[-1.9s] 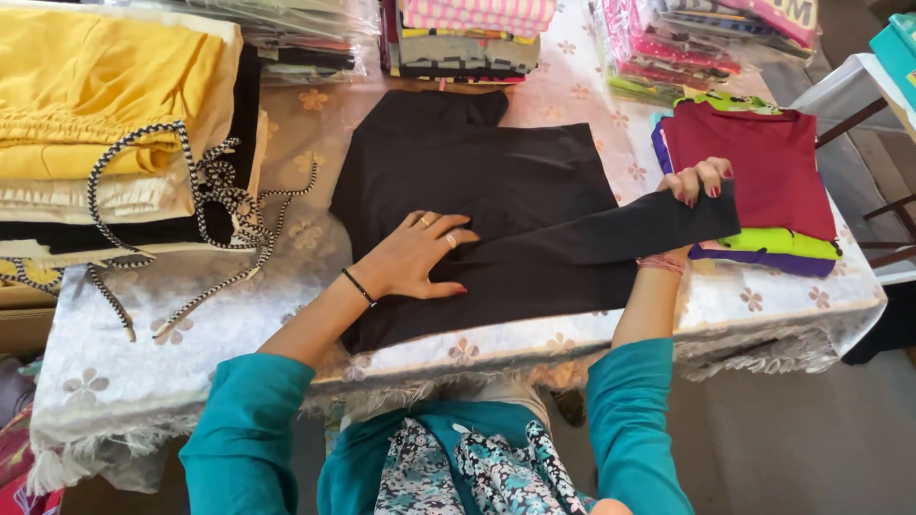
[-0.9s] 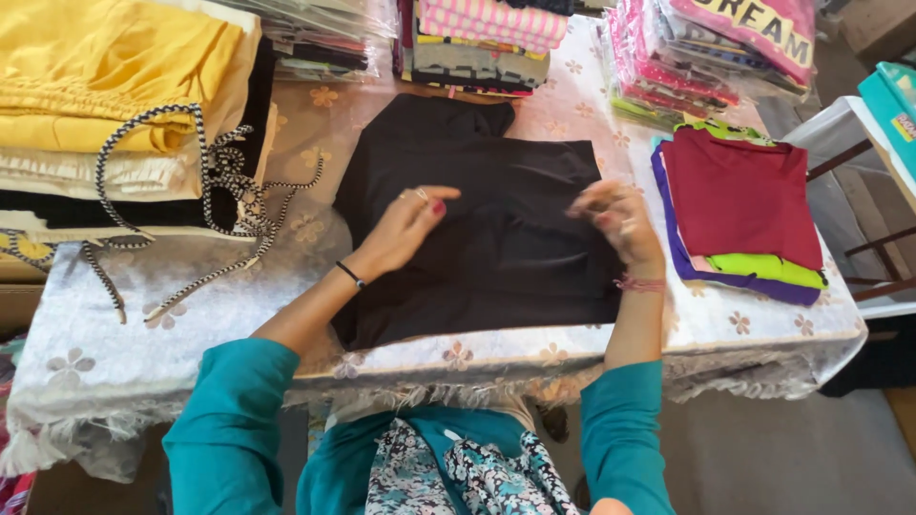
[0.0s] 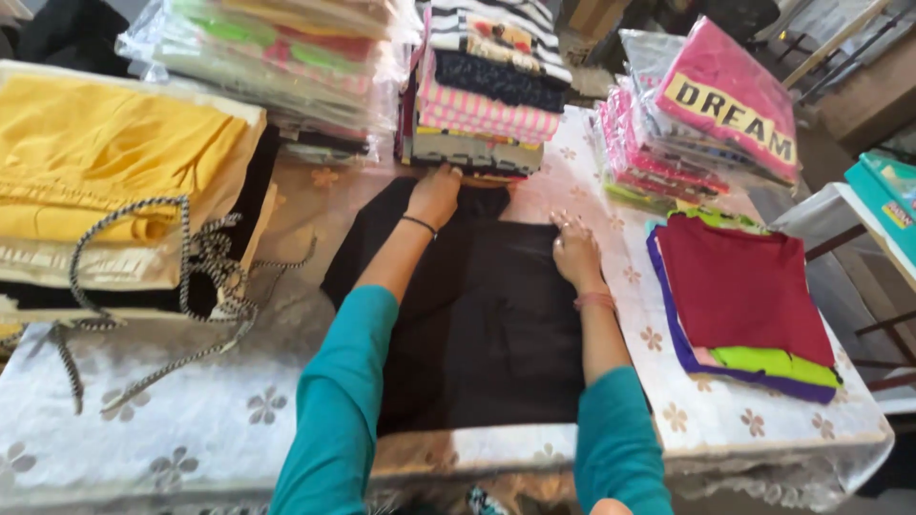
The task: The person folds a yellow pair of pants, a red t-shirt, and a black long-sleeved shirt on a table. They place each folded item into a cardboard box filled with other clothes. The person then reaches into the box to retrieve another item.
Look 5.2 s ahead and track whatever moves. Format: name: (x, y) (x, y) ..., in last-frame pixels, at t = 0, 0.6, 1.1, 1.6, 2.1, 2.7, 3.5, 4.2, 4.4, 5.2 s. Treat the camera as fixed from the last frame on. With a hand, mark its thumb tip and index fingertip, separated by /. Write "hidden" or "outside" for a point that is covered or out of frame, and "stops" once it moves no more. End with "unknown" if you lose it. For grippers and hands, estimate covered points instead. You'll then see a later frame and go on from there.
black long-sleeved shirt: (479, 315) (461, 326) (483, 343) (464, 345) (470, 339) (465, 336) (466, 340) (469, 332) (475, 329) (469, 334)
left hand: (448, 189)/(454, 180) (455, 150)/(445, 126) (439, 364)/(442, 323) (374, 257)/(382, 235) (347, 231)/(342, 223) (386, 242)/(370, 238) (368, 265)/(353, 248) (384, 250)/(374, 221) (424, 290)/(414, 251) (428, 295)/(418, 263)
right hand: (562, 234)/(557, 212) (565, 239)/(568, 232) (611, 281)/(601, 272) (579, 277)/(593, 262) (594, 262)/(605, 259) (563, 287)/(562, 278) (580, 278)/(590, 269) (596, 257)/(597, 247) (573, 280)/(574, 266) (562, 272)/(564, 255)

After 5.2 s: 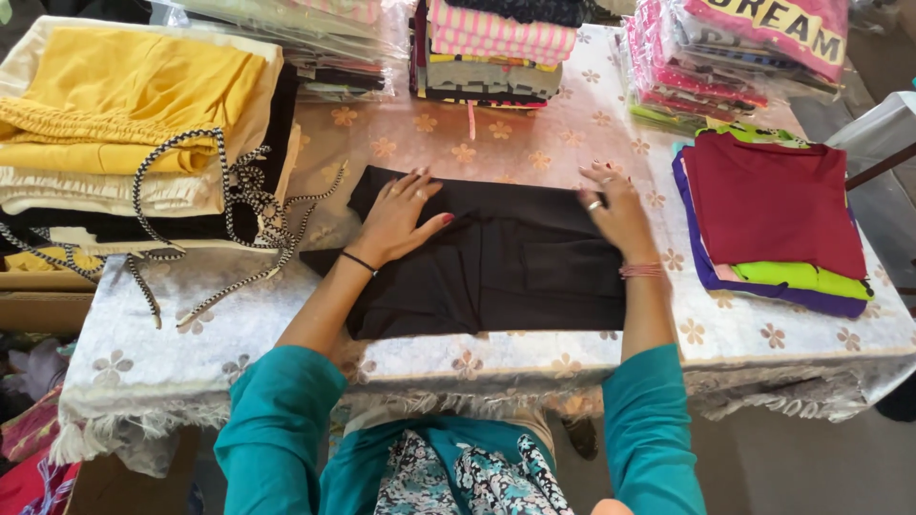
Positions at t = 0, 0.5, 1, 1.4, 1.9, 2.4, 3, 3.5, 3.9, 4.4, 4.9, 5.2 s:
black long-sleeved shirt: (490, 257) (476, 253) (485, 258) (500, 252) (465, 267) (483, 264) (507, 258) (505, 258) (490, 267) (514, 259) (513, 257) (487, 256)
left hand: (446, 218)/(435, 188) (352, 162)/(341, 169) (375, 187)/(356, 184) (370, 179)/(372, 178) (403, 179)/(411, 169) (462, 255)/(466, 242) (467, 258)/(482, 237) (460, 239)/(466, 213) (450, 218)/(442, 179) (504, 295)/(513, 241) (501, 276)/(504, 227) (374, 154)/(412, 156)
right hand: (585, 191)/(588, 174) (591, 193)/(611, 171) (448, 262)/(445, 243) (335, 289)/(337, 275) (751, 291)/(720, 242) (822, 507)/(798, 506) (705, 167)/(687, 158) (676, 185)/(674, 178) (489, 289)/(487, 245) (639, 259)/(675, 254) (623, 246)/(626, 233) (589, 217)/(596, 197)

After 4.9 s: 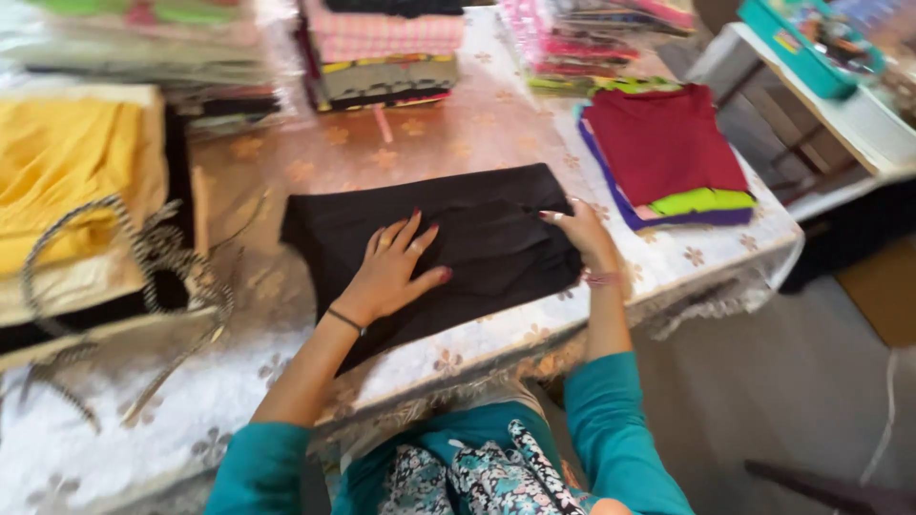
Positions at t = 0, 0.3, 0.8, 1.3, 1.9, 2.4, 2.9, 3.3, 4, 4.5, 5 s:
black long-sleeved shirt: (444, 250) (418, 257) (366, 267) (363, 272) (368, 271) (408, 230) (402, 236) (395, 250) (655, 163) (661, 136) (654, 133)
left hand: (437, 272)/(427, 224) (272, 183)/(315, 175) (318, 223)/(296, 216) (302, 221)/(277, 212) (266, 235)/(296, 217) (309, 255)/(316, 222) (294, 191)/(311, 183) (336, 234)/(298, 191) (590, 203)/(606, 113) (642, 172)/(606, 141) (580, 239)/(571, 229)
right hand: (541, 214)/(540, 202) (504, 194)/(505, 175) (331, 313)/(314, 287) (325, 366)/(306, 347) (347, 346)/(315, 326) (438, 192)/(427, 180) (477, 162)/(473, 161) (453, 208)/(464, 183) (714, 176)/(712, 106) (730, 159)/(730, 138) (726, 149)/(737, 134)

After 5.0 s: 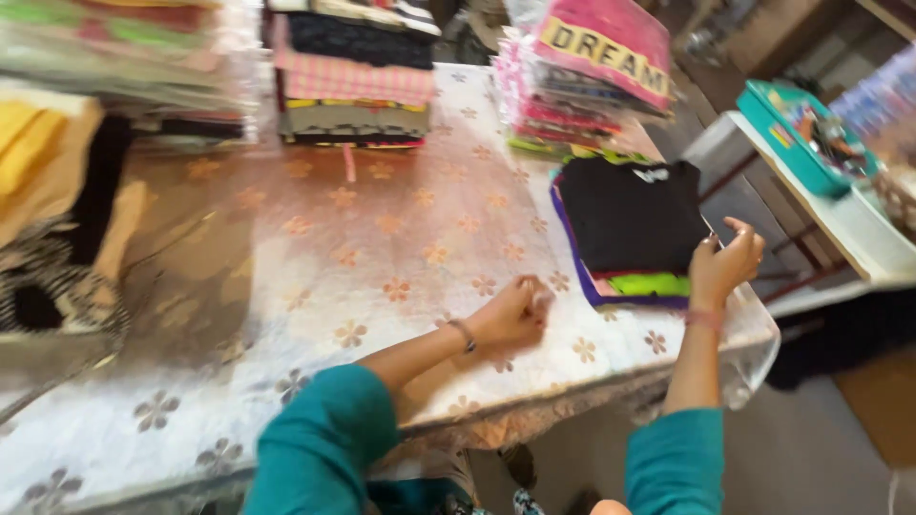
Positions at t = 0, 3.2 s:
left hand: (540, 317)/(531, 304) outside
right hand: (705, 239)/(717, 225) (364, 221)/(364, 208)

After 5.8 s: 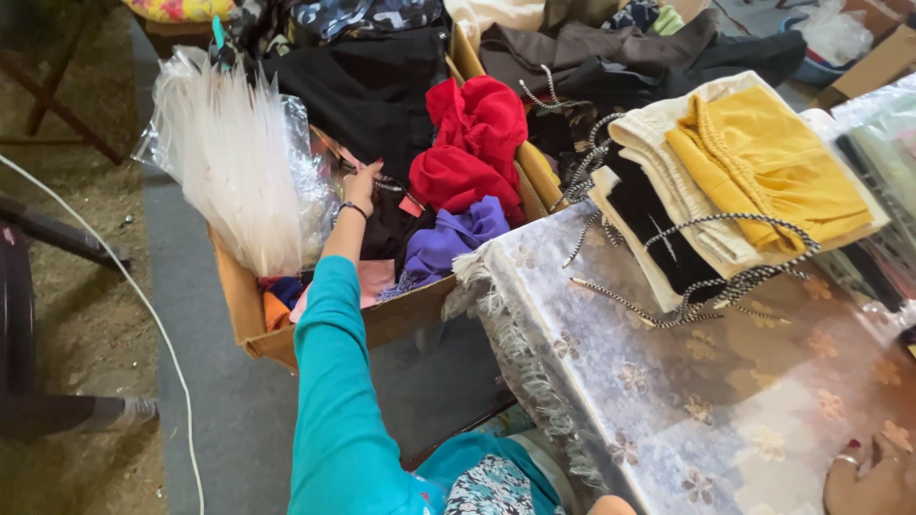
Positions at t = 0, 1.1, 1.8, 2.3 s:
pink and white striped garment: (343, 157) (704, 393) outside outside
left hand: (379, 159)/(372, 165) outside outside outside
right hand: (859, 459)/(874, 450) outside outside outside

